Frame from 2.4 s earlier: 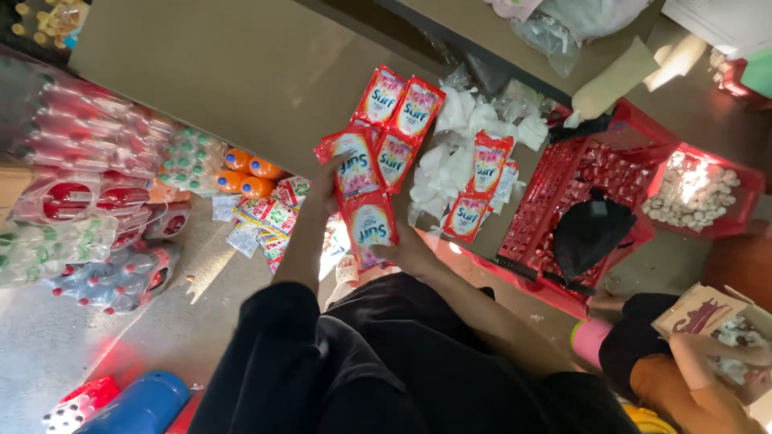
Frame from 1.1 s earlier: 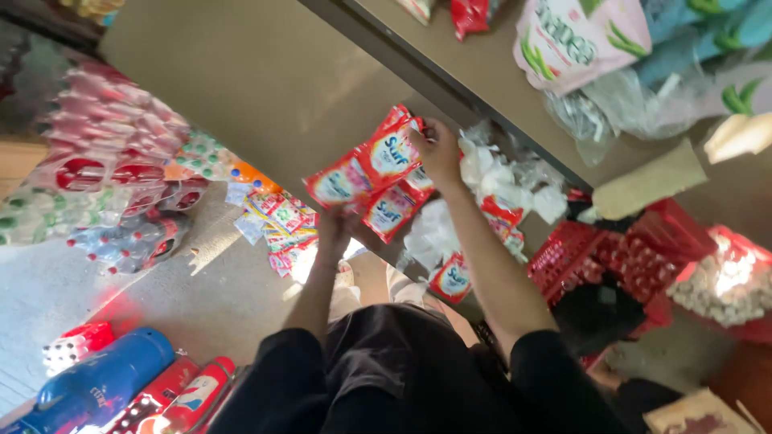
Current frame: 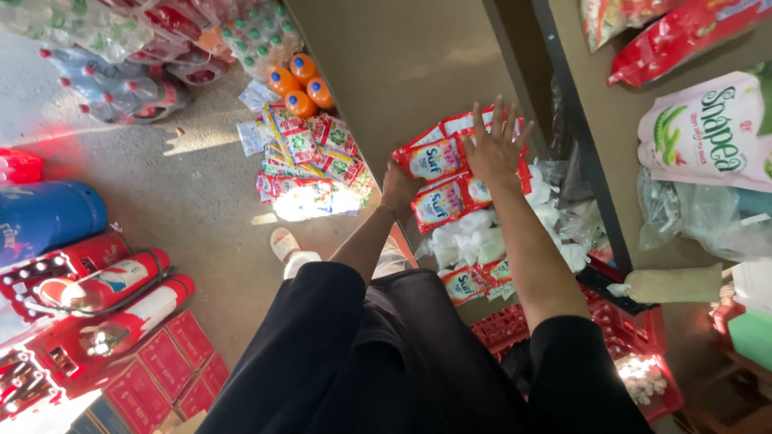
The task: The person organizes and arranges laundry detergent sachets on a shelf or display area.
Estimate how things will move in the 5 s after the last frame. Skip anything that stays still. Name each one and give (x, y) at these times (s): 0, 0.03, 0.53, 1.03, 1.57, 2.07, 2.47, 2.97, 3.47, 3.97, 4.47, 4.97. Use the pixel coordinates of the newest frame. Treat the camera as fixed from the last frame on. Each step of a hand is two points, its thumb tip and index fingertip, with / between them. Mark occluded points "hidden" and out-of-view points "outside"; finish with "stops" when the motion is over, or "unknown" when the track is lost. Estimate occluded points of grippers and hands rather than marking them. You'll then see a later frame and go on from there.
red Surf detergent sachet strip: (458, 154) (455, 152) (488, 222) stops
red Surf detergent sachet strip: (277, 187) (277, 187) (277, 187) (277, 187) (285, 187) (225, 250) (155, 323) (146, 325) (263, 293) (330, 306) (373, 363) (452, 419)
left hand: (421, 181)/(397, 167) (421, 182)/(396, 169) (273, 272)/(250, 254) (261, 267)/(241, 249) (268, 261)/(252, 248) (228, 277)/(223, 263) (135, 349)/(122, 339) (119, 354)/(115, 340) (244, 321)/(256, 310) (309, 312)/(322, 308) (371, 360)/(387, 364) (458, 412)/(469, 404)
right hand: (470, 136)/(484, 100) (467, 140)/(480, 105) (294, 207)/(298, 192) (310, 186)/(310, 171) (301, 205)/(301, 202) (254, 260)/(254, 256) (169, 332)/(153, 318) (150, 358)/(142, 349) (253, 369)/(266, 360) (314, 373)/(325, 363) outside outside

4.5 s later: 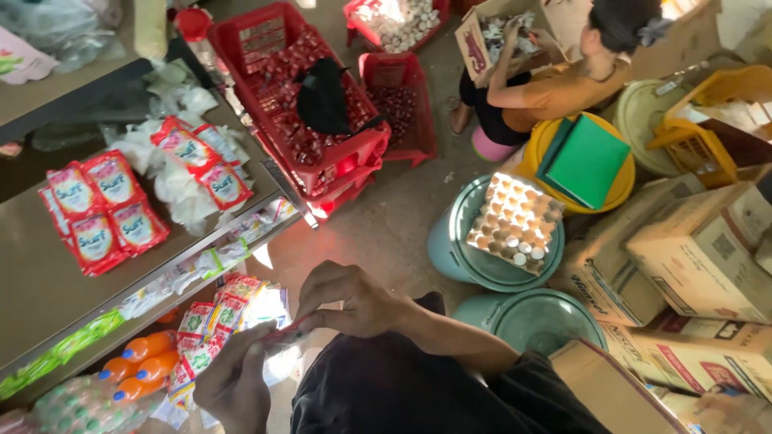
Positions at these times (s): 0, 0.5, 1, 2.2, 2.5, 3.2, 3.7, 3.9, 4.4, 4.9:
red Surf detergent sachet strip: (285, 336) (343, 259) (245, 212) (354, 312) (349, 312) outside (318, 378) (308, 341) (262, 246) (262, 229)
left hand: (258, 343)/(260, 327) (326, 252)/(317, 242) (154, 171)/(102, 167) (350, 293)/(352, 283) (360, 317)/(345, 290) outside (309, 403)/(299, 385) (298, 373)/(289, 359) (269, 285)/(255, 282) (278, 264)/(246, 284)
right hand: (303, 328)/(299, 320) (391, 282)/(382, 227) (396, 289)/(389, 268) (340, 280)/(358, 248) (363, 297)/(352, 279) (369, 373)/(340, 384) (307, 356)/(303, 332) (300, 306)/(298, 289) (248, 216)/(243, 192) (253, 209)/(236, 173)

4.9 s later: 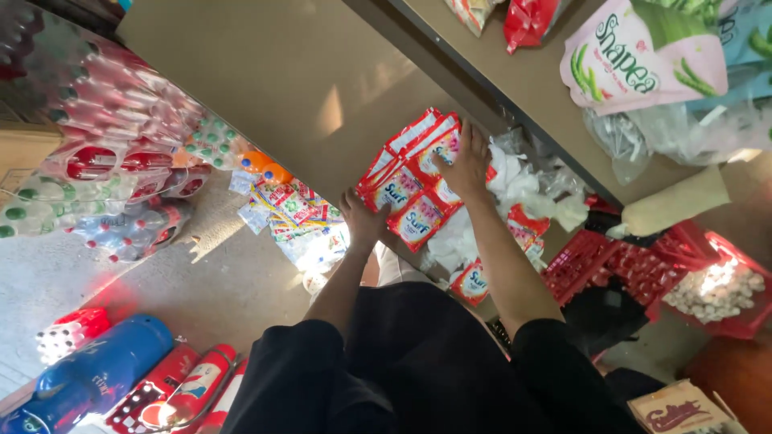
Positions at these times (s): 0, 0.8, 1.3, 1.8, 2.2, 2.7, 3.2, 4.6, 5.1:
red Surf detergent sachet strip: (416, 172) (423, 172) (425, 171) (429, 171) (434, 173) (451, 191) (451, 191) hidden hidden
white Ariel detergent sachet strip: hidden hidden hidden hidden hidden (293, 219) (319, 195) hidden hidden
left hand: (389, 206)/(354, 184) (424, 200)/(390, 148) (418, 211)/(390, 166) (419, 213)/(388, 167) (422, 206)/(386, 166) (348, 330)/(316, 325) (327, 350)/(312, 346) (314, 415)/(319, 418) (343, 419)/(346, 415)
right hand: (433, 155)/(465, 117) (434, 154)/(436, 137) (434, 145)/(441, 116) (434, 138)/(462, 101) (433, 145)/(450, 99) (345, 278)/(346, 264) (309, 229)/(318, 208) unknown

